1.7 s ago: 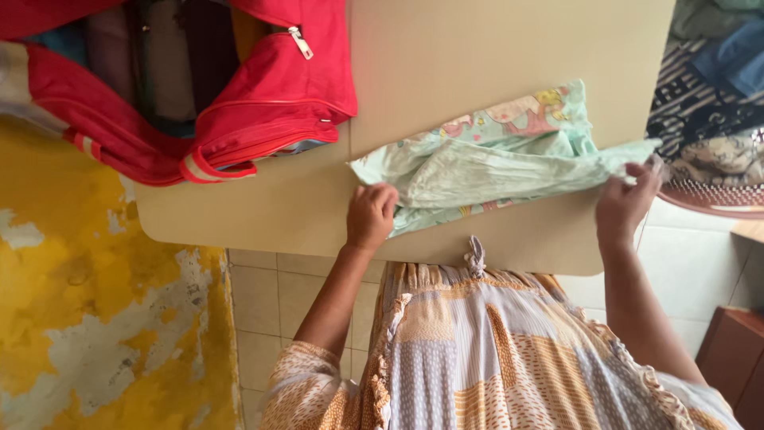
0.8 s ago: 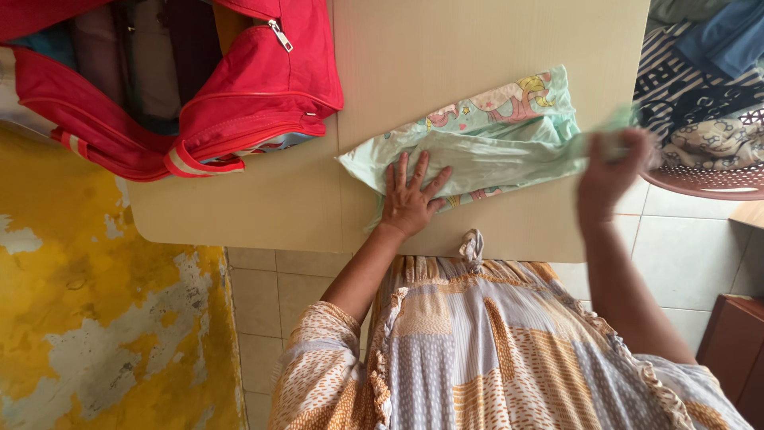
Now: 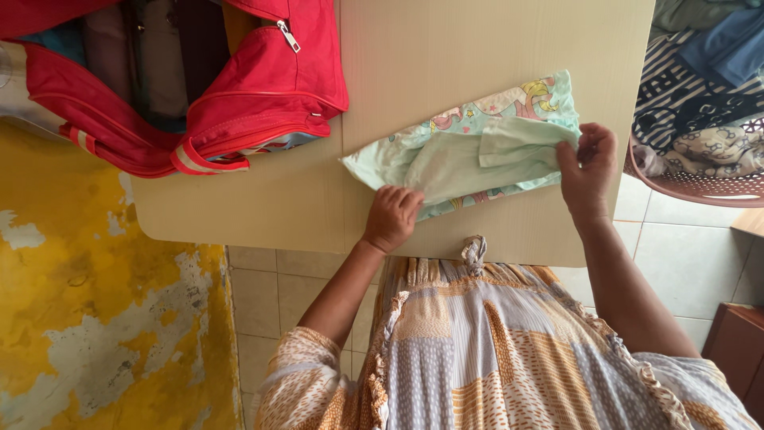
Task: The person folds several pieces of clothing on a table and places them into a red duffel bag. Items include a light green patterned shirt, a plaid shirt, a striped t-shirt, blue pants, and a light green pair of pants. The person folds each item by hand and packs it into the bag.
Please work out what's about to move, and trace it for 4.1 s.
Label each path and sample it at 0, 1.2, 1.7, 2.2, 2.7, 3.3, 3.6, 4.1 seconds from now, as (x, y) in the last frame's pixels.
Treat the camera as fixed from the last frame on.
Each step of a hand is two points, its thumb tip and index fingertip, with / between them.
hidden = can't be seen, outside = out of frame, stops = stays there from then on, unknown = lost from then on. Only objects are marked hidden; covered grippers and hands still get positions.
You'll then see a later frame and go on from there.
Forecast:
light green patterned shirt: (472, 152) (483, 113) (472, 115) (473, 104) (479, 105) (477, 128) (474, 128) (457, 122)
left hand: (420, 202)/(418, 195) (426, 187)/(445, 181) (434, 160)/(433, 163) (483, 175)/(479, 136) (478, 184)/(475, 139) (486, 186)/(475, 148) (485, 183)/(479, 143) (406, 157)/(425, 136)
right hand: (558, 147)/(577, 131) (501, 200)/(474, 188) (512, 140)/(507, 152) (485, 152)/(486, 118) (475, 143)/(480, 110) (478, 155)/(487, 116) (485, 142)/(497, 104) (480, 204)/(471, 184)

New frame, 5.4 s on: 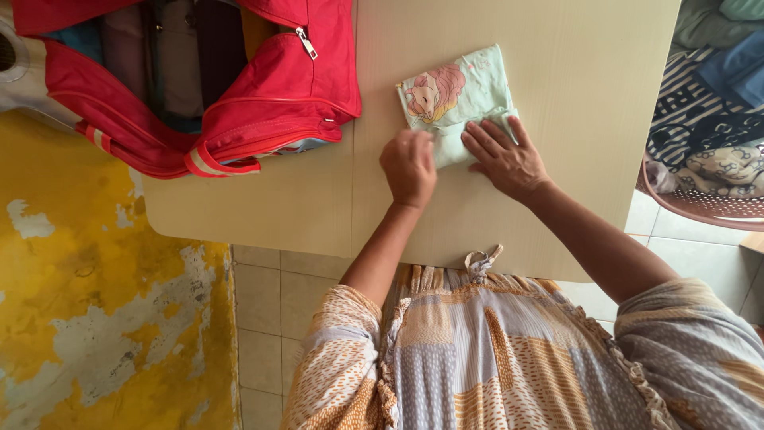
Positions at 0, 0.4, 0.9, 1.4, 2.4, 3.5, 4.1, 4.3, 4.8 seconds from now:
light green patterned shirt: (460, 107) (468, 138) (470, 145) (446, 143) (179, 32) (222, 88) (175, 70) (172, 62) (169, 70)
left hand: (430, 145)/(427, 135) (451, 189)/(454, 165) (458, 154)/(455, 149) (432, 156)/(412, 134) (134, 22)/outside (216, 67)/(184, 41) (231, 105)/(184, 28) (226, 106)/(190, 28) (218, 110)/(209, 88)
right hand: (474, 164)/(466, 132) (489, 168)/(477, 166) (470, 186)/(464, 155) (467, 153)/(461, 127) (189, 74)/(177, 31) (222, 85)/(195, 40) (248, 118)/(251, 48) (259, 118)/(258, 47) (250, 94)/(247, 78)

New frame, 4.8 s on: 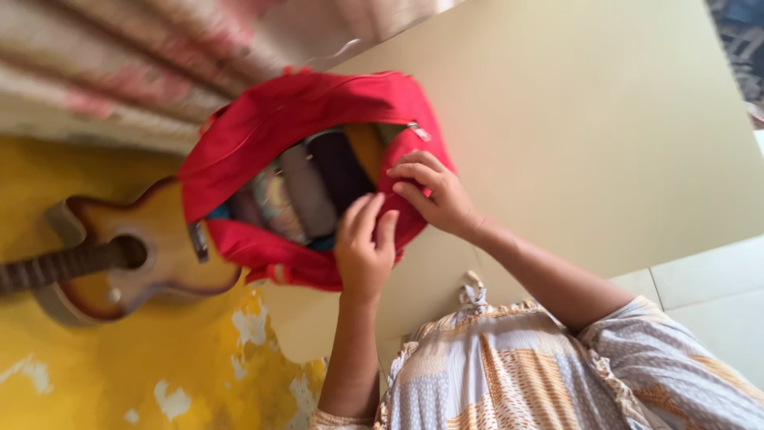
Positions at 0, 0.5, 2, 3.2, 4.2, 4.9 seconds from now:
lilac plaid shirt: (741, 137) (741, 137) outside (610, 158) (513, 198) (533, 202)
left hand: (392, 207)/(379, 193) (598, 164)/(591, 150) (758, 131)/(738, 129) (562, 161)/(529, 117) (359, 302)/(358, 295) (347, 304)/(335, 299)
right hand: (400, 188)/(394, 176) (672, 100)/(668, 95) outside (662, 181)/(653, 164) (666, 166)/(656, 164) (655, 168)/(671, 151)

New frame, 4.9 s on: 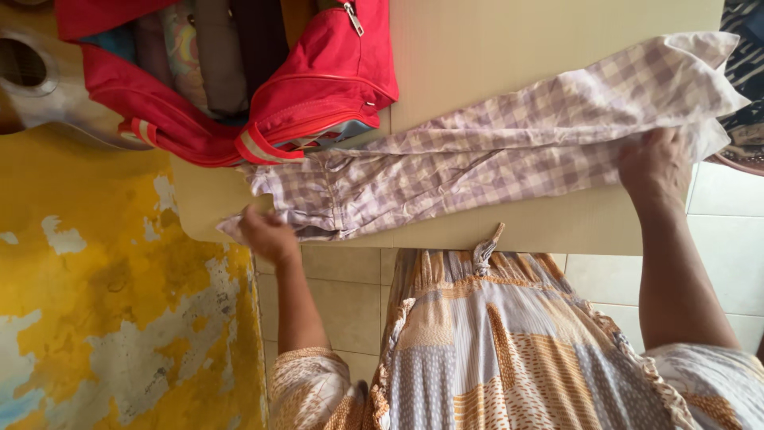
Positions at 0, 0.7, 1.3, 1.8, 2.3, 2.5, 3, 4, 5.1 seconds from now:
lilac plaid shirt: (489, 153) (491, 157) (474, 154) (465, 155) (469, 153) (463, 155) (486, 139) (483, 155) (593, 125)
left hand: (273, 216)/(261, 208) (339, 204)/(328, 196) (344, 188)/(333, 162) (546, 163)/(547, 126) (538, 168)/(536, 131) (531, 170)/(529, 133) (434, 185)/(409, 161) (312, 232)/(305, 220) (562, 85)/(571, 58)
right hand: (628, 144)/(654, 129) (670, 122)/(660, 113) (645, 92)/(655, 75) (657, 79)/(671, 80) (682, 58)/(692, 39) (546, 152)/(559, 113) (647, 73)/(676, 34) (420, 220)/(410, 211) (623, 140)/(577, 123)

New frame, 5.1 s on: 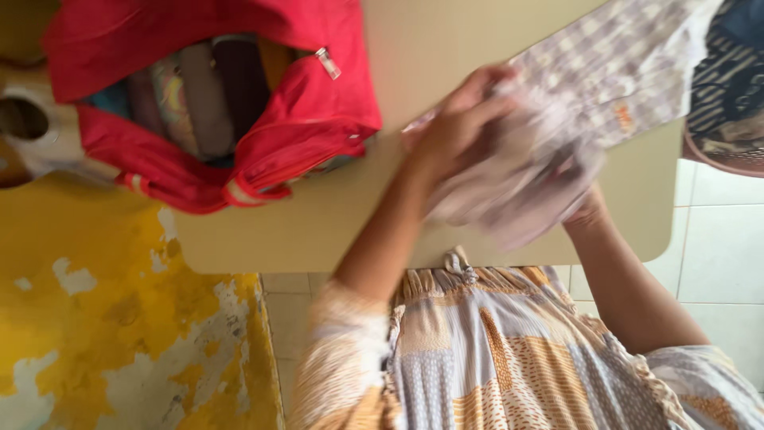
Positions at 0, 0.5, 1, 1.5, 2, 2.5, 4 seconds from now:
lilac plaid shirt: (543, 131) (563, 86) (538, 95) (538, 89) (530, 91) (532, 87) (496, 102)
left hand: (508, 98)/(514, 73) (515, 192)/(503, 142) (472, 188)/(463, 143) (467, 171)/(463, 130) (468, 169)/(478, 139) (460, 169)/(475, 148) (452, 177)/(478, 165)
right hand: (574, 143)/(532, 130) (621, 122)/(628, 116) (688, 94)/(691, 97) (647, 114)/(654, 100) (618, 118)/(622, 96) (668, 123)/(677, 111) (557, 159)/(528, 159)

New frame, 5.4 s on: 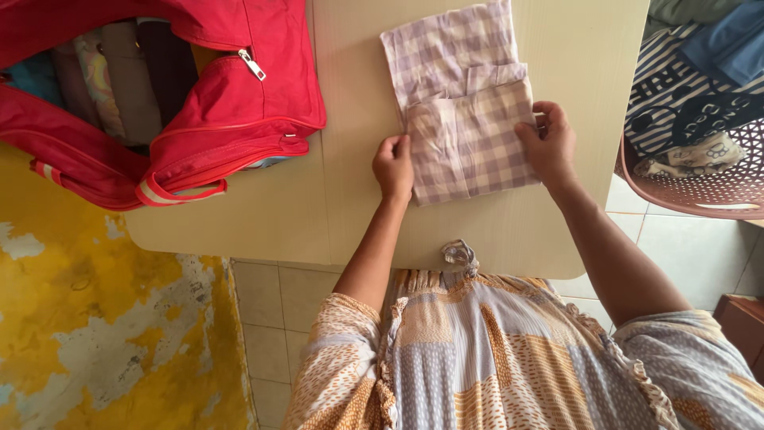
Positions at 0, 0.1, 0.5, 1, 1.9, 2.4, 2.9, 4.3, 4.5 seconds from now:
lilac plaid shirt: (461, 107) (461, 108) (458, 107) (459, 101) (468, 118) (469, 138) (469, 142) (233, 105) (155, 97)
left hand: (409, 136)/(408, 139) (411, 137)/(407, 135) (453, 211)/(450, 170) (436, 155)/(429, 151) (458, 162)/(450, 139) (452, 149)/(441, 148) (467, 155)/(459, 130) (105, 139)/(111, 151) (91, 191)/(86, 171)
right hand: (519, 125)/(531, 108) (518, 128)/(530, 111) (496, 205)/(485, 166) (491, 154)/(486, 131) (480, 155)/(472, 136) (478, 181)/(461, 151) (488, 157)/(483, 131) (202, 102)/(213, 80) (103, 80)/(121, 59)

